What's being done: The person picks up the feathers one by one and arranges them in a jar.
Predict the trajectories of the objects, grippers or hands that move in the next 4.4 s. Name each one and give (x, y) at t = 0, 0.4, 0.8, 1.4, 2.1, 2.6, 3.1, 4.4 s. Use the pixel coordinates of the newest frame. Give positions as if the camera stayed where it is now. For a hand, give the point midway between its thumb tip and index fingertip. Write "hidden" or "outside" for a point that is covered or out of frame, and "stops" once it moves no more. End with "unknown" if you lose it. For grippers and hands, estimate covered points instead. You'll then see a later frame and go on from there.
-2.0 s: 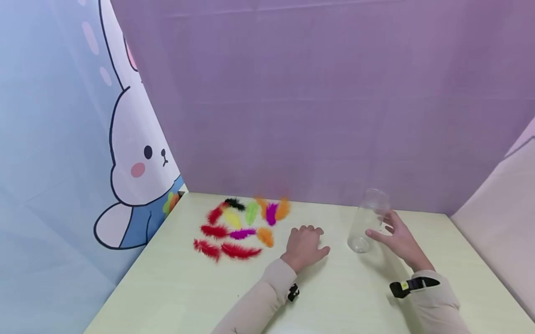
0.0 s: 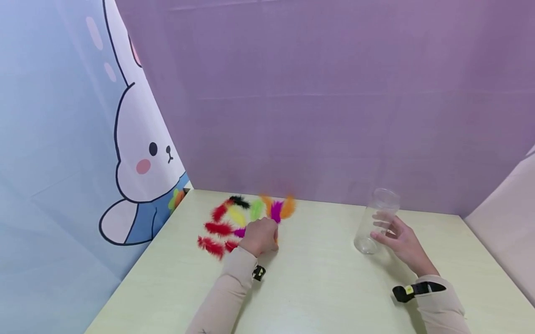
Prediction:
orange feather: (277, 238) (276, 240) (278, 236) (281, 228) (298, 223) (311, 226) (326, 219) (368, 192)
left hand: (272, 245) (272, 244) (273, 241) (277, 228) (292, 221) (305, 223) (320, 219) (362, 193)

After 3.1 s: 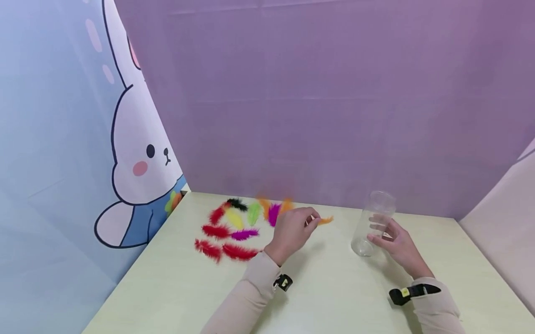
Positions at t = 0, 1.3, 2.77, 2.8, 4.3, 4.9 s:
orange feather: (325, 221) (367, 193) (378, 200) (378, 200) (364, 244) (364, 244)
left hand: (319, 220) (360, 193) (375, 198) (375, 198) (342, 219) (303, 225)

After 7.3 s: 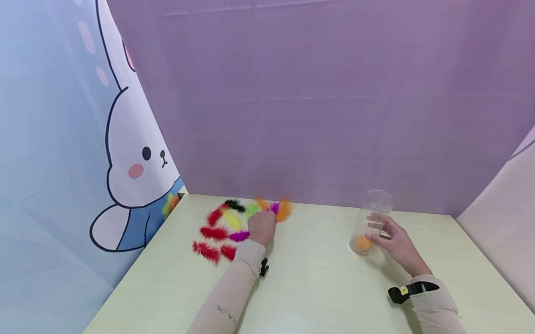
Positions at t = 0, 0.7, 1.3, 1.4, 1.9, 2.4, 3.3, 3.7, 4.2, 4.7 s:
magenta feather: (275, 209) (281, 205) (296, 204) (297, 206) (303, 215) (317, 203) (344, 195) (356, 191) (367, 192) (371, 195)
left hand: (270, 224) (266, 216) (277, 209) (280, 208) (289, 206) (299, 205) (325, 193) (335, 189) (345, 189) (351, 189)

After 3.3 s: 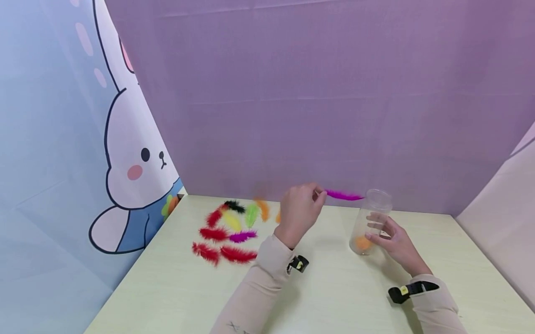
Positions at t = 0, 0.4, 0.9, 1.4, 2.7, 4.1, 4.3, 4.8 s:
magenta feather: (344, 196) (355, 192) (366, 193) (371, 196) (379, 202) (362, 236) stops
left hand: (324, 194) (334, 190) (344, 190) (350, 190) (366, 196) (343, 209) (326, 213) (292, 219)

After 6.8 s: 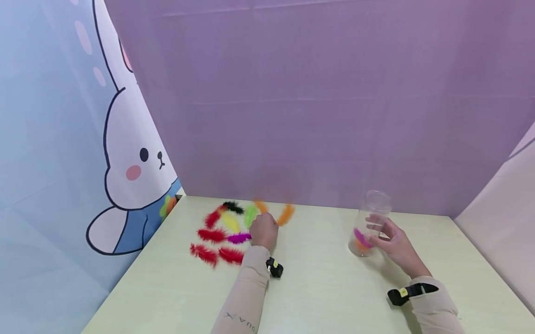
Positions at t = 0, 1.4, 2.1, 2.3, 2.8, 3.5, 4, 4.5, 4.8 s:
orange feather: (286, 215) (293, 213) (301, 206) (305, 205) (315, 203) (324, 201) (332, 198) (343, 194) (350, 191)
left hand: (274, 226) (285, 210) (291, 205) (296, 204) (304, 204) (311, 200) (319, 200) (329, 194) (336, 192)

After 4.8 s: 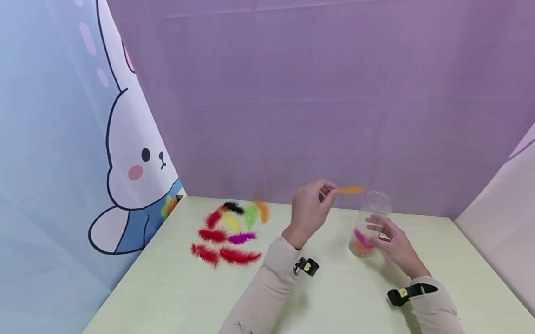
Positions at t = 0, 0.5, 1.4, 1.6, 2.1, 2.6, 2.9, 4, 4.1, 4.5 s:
orange feather: (351, 190) (365, 192) (377, 202) (377, 203) (377, 202) (374, 210) (363, 235) stops
left hand: (337, 191) (350, 190) (366, 197) (366, 197) (367, 196) (366, 193) (365, 195) (326, 224) (322, 226) (297, 235)

